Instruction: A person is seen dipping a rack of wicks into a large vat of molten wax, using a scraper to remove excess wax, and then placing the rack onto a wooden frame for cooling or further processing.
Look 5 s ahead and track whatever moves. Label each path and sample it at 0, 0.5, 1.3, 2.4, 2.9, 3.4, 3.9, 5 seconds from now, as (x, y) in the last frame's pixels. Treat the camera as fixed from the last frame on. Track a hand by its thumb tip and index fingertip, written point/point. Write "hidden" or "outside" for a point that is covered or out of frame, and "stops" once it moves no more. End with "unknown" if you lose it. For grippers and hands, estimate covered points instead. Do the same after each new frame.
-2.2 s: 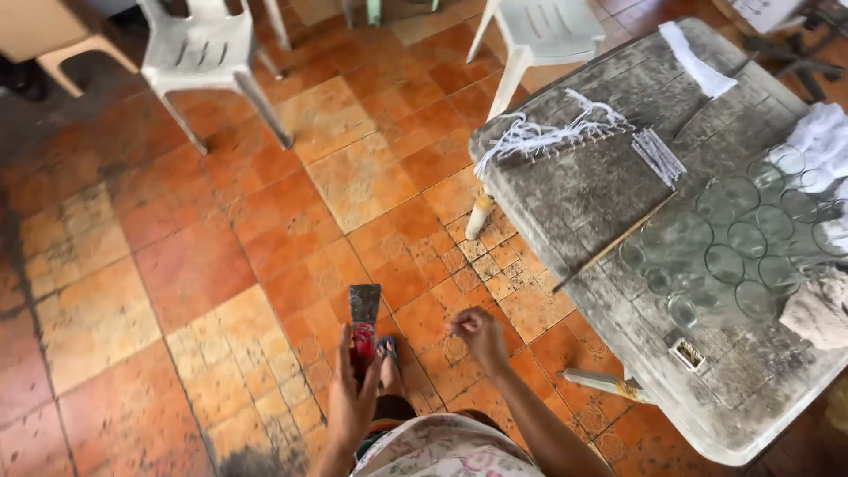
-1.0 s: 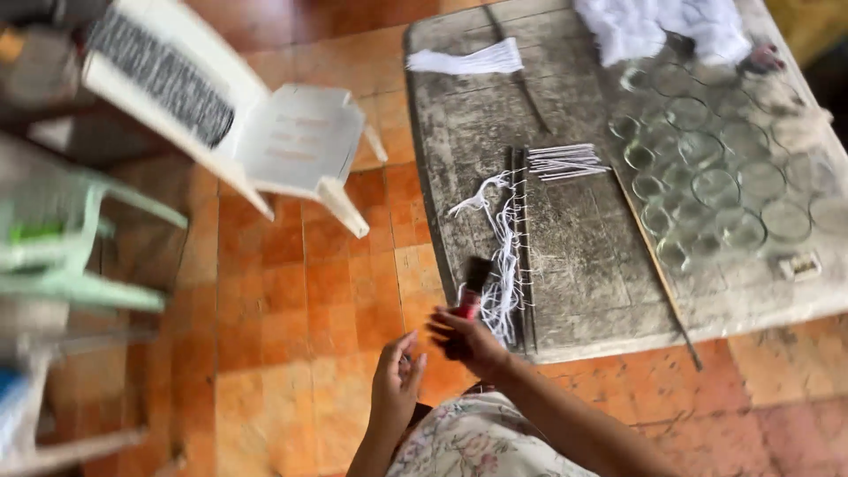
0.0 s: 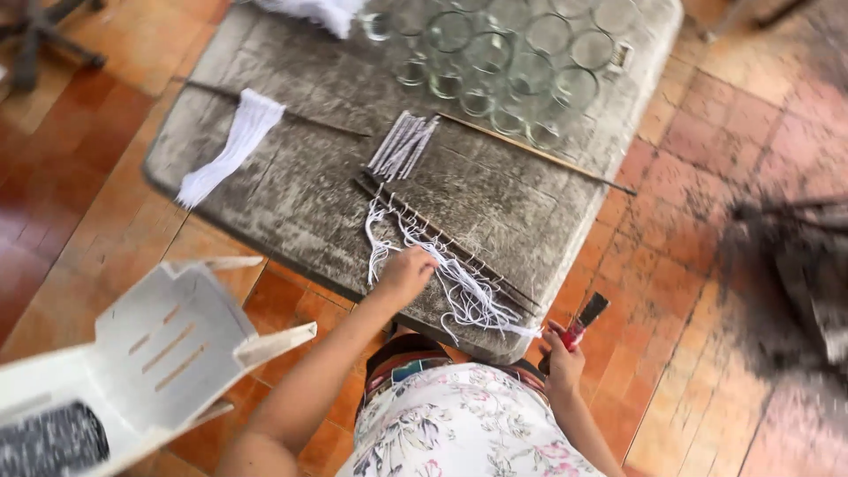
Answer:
red-handled metal scraper: (574, 334) (490, 310) (540, 317) (540, 317) outside outside outside outside
wooden stick with white wicks: (444, 252) (444, 252) (446, 248) (450, 253) (676, 384) outside outside outside
wooden stick with white wicks: (450, 242) (450, 242) (450, 245) (455, 250) (660, 386) outside outside outside
left hand: (429, 268)/(435, 269) (452, 316)/(469, 292) (371, 181)/(358, 171) (371, 179)/(366, 176) (595, 254)/(590, 242) outside outside outside
right hand: (546, 333)/(550, 325) (474, 326)/(490, 299) (525, 321)/(537, 306) (525, 326)/(541, 322) outside outside outside outside

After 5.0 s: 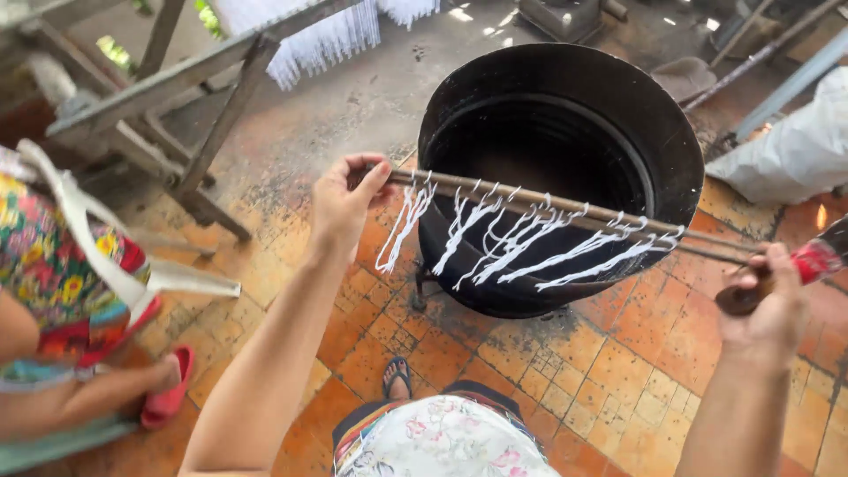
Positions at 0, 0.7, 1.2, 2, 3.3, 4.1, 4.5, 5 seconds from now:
red-handled metal scraper: (806, 264) (676, 274) (627, 304) (650, 329) (493, 214) (567, 207) stops
wooden stick with white wicks: (563, 205) (532, 185) (508, 215) (500, 200) (605, 83) (524, 217) (520, 220) (533, 211)
wooden stick with white wicks: (559, 217) (525, 212) (496, 244) (489, 236) stops
left hand: (385, 172)/(385, 166) (437, 133)/(433, 135) (421, 162)/(416, 166) (425, 133)/(417, 128) (591, 85)/(590, 78) (500, 208)/(503, 212) (498, 210)/(501, 212) (520, 210)/(515, 209)
right hand: (774, 247)/(768, 252) (652, 266)/(655, 273) (610, 295)/(608, 301) (635, 309)/(633, 320) (491, 208)/(490, 221) (559, 196)/(561, 191) stops

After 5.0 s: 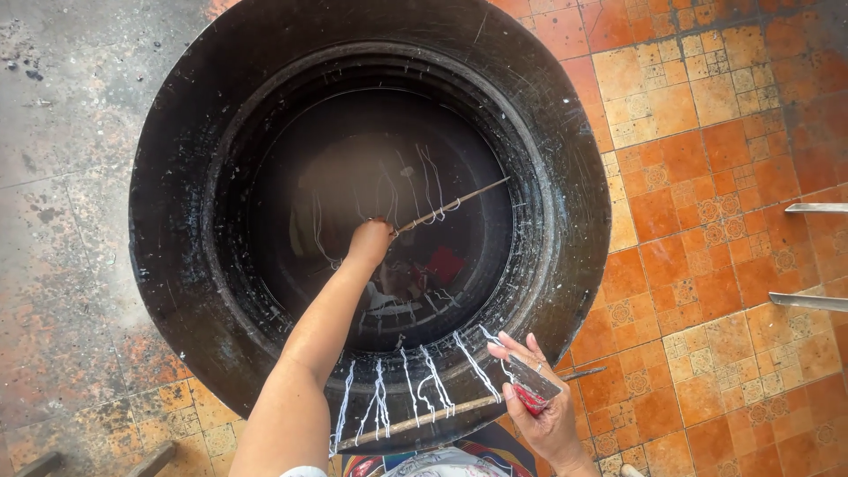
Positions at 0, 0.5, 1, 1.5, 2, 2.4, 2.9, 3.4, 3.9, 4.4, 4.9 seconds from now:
red-handled metal scraper: (531, 392) (529, 384) (556, 346) (532, 180) (559, 233) (564, 250) (558, 254) (569, 261) (590, 249) (597, 252) (522, 292)
wooden stick with white wicks: (408, 228) (410, 233) (406, 232) (368, 228) (364, 293) (381, 297) (378, 302) (393, 318) (408, 321) (417, 333) (420, 360)
left hand: (393, 235)/(387, 237) (392, 242)/(387, 243) (382, 239)/(381, 243) (348, 236)/(344, 231) (360, 307)/(349, 283) (449, 299)/(442, 266) (475, 294)/(470, 278) (319, 328)/(320, 316) (247, 369)/(247, 343) (218, 393)/(232, 367) (202, 417)/(222, 394)
right hand: (507, 379)/(493, 357) (508, 372)/(495, 346) (529, 344)/(526, 329) (532, 199)/(527, 178) (554, 263)/(553, 250) (562, 284)/(563, 268) (553, 292)/(558, 273) (565, 294)/(564, 278) (580, 279)/(581, 267) (584, 280)/(585, 262) (513, 304)/(521, 297)

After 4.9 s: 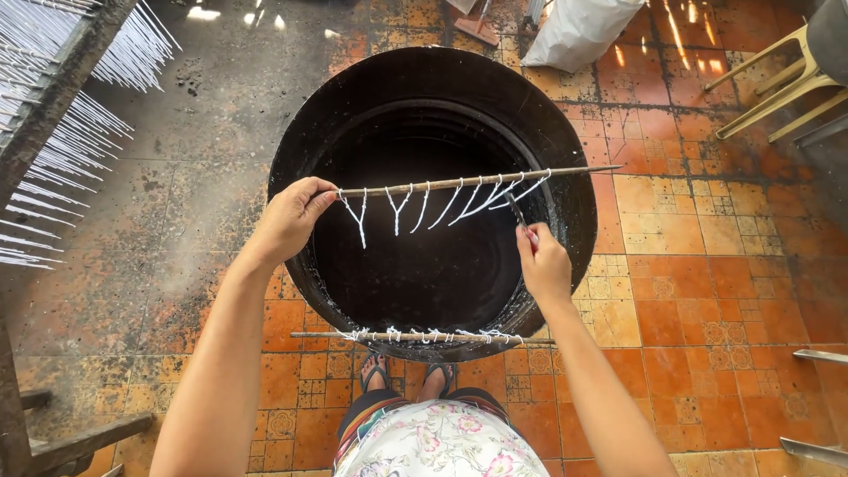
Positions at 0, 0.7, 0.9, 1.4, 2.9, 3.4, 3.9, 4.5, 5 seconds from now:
red-handled metal scraper: (525, 228) (479, 246) (473, 252) (428, 211) (404, 260) (493, 219) (470, 225) (504, 190) (519, 181)
wooden stick with white wicks: (464, 182) (449, 145) (449, 137) (462, 141) (473, 98) (463, 103) (465, 110) (473, 150) (488, 158)
left hand: (333, 192)/(340, 194) (303, 170)/(313, 174) (303, 165)/(313, 169) (324, 182)/(335, 183) (333, 146)/(345, 150) (311, 154)/(323, 157) (300, 168)/(316, 170) (335, 198)/(346, 199) (350, 206)/(360, 207)
right hand: (517, 230)/(523, 237) (481, 251)/(493, 252) (473, 256)/(487, 263) (419, 213)/(432, 219) (407, 268)/(419, 263) (482, 224)/(494, 225) (469, 232)/(484, 233) (479, 205)/(470, 197) (497, 193)/(491, 187)

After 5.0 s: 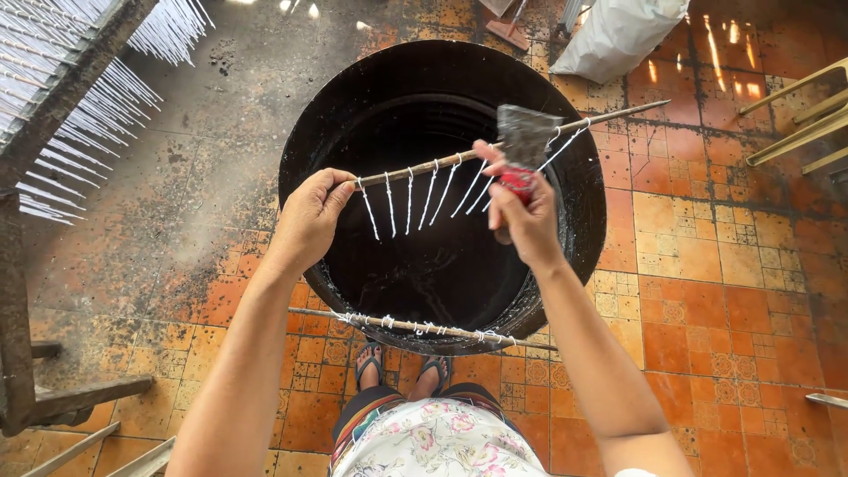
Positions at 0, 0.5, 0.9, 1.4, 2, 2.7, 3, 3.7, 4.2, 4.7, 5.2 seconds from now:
red-handled metal scraper: (518, 175) (651, 147) (604, 91) (184, 81) outside outside outside outside outside outside (195, 340)
wooden stick with white wicks: (490, 148) (464, 142) (425, 105) (103, 105) outside outside outside outside outside outside outside
left hand: (348, 183)/(359, 186) (330, 193)/(341, 199) (180, 229)/(204, 231) outside outside outside outside outside outside outside (104, 220)/(113, 223)
right hand: (495, 185)/(490, 178) (618, 144)/(623, 135) (589, 57)/(593, 47) (92, 1)/outside outside outside outside outside outside outside (188, 315)/(189, 324)

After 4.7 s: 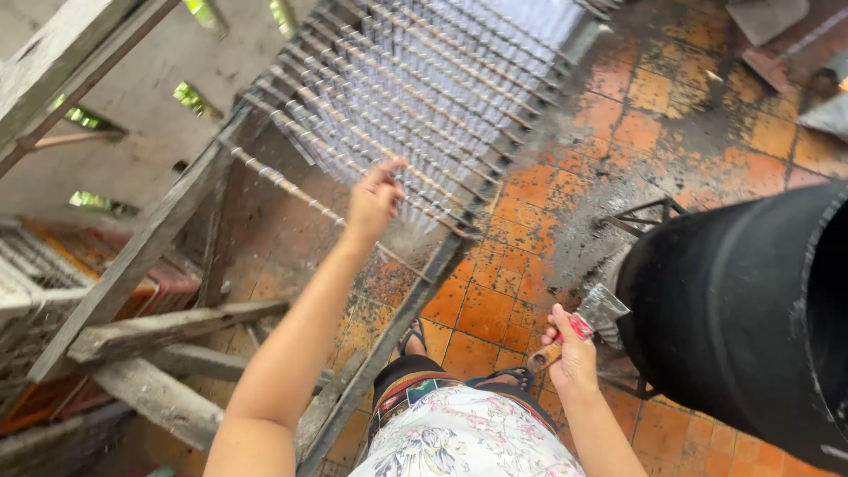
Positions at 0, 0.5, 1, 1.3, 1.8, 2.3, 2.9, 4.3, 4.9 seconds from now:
red-handled metal scraper: (578, 327) outside outside outside outside outside outside outside outside
wooden stick with white wicks: outside outside outside outside (828, 302) (754, 346) (759, 348) (732, 344) outside
left hand: (395, 190)/(407, 163) outside outside outside outside (796, 352)/(792, 344) (801, 358)/(798, 350) (764, 349)/(765, 343) outside
right hand: (555, 309)/(561, 314) outside outside outside outside outside outside outside outside

